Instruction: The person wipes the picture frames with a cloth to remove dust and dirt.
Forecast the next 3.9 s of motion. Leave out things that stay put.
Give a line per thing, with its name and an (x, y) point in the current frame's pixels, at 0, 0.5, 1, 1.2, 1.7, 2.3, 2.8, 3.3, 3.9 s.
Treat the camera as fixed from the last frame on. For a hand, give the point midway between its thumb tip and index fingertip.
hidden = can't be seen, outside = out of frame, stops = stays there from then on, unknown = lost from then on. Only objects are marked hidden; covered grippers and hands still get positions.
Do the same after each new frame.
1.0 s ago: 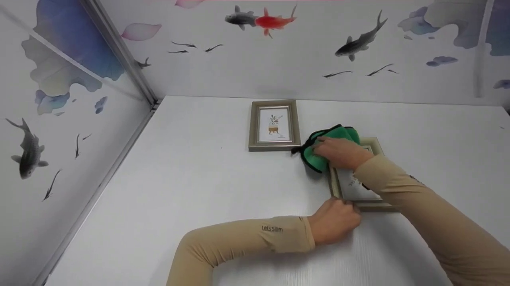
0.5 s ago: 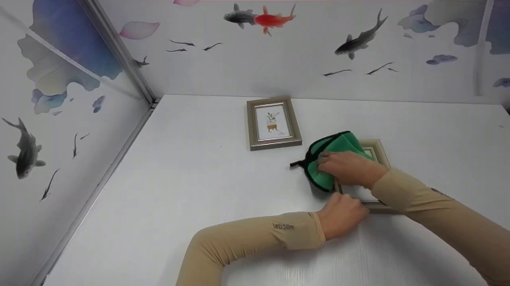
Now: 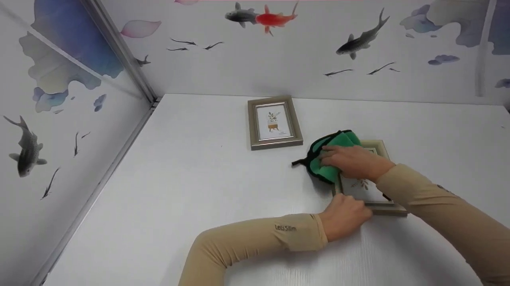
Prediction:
green cloth with black trim: (331, 155) (340, 134) (340, 136) (340, 136) (339, 157) (341, 134) (386, 130) (406, 144) (399, 180)
light gold picture frame: (367, 178) (369, 180) (367, 180) (367, 179) (369, 182) (367, 178) (359, 169) (349, 139) (345, 126)
left hand: (361, 215) (362, 215) (362, 216) (362, 216) (361, 218) (357, 211) (350, 198) (344, 163) (336, 148)
right hand: (334, 167) (338, 140) (341, 143) (341, 144) (341, 171) (342, 142) (391, 134) (415, 150) (389, 192)

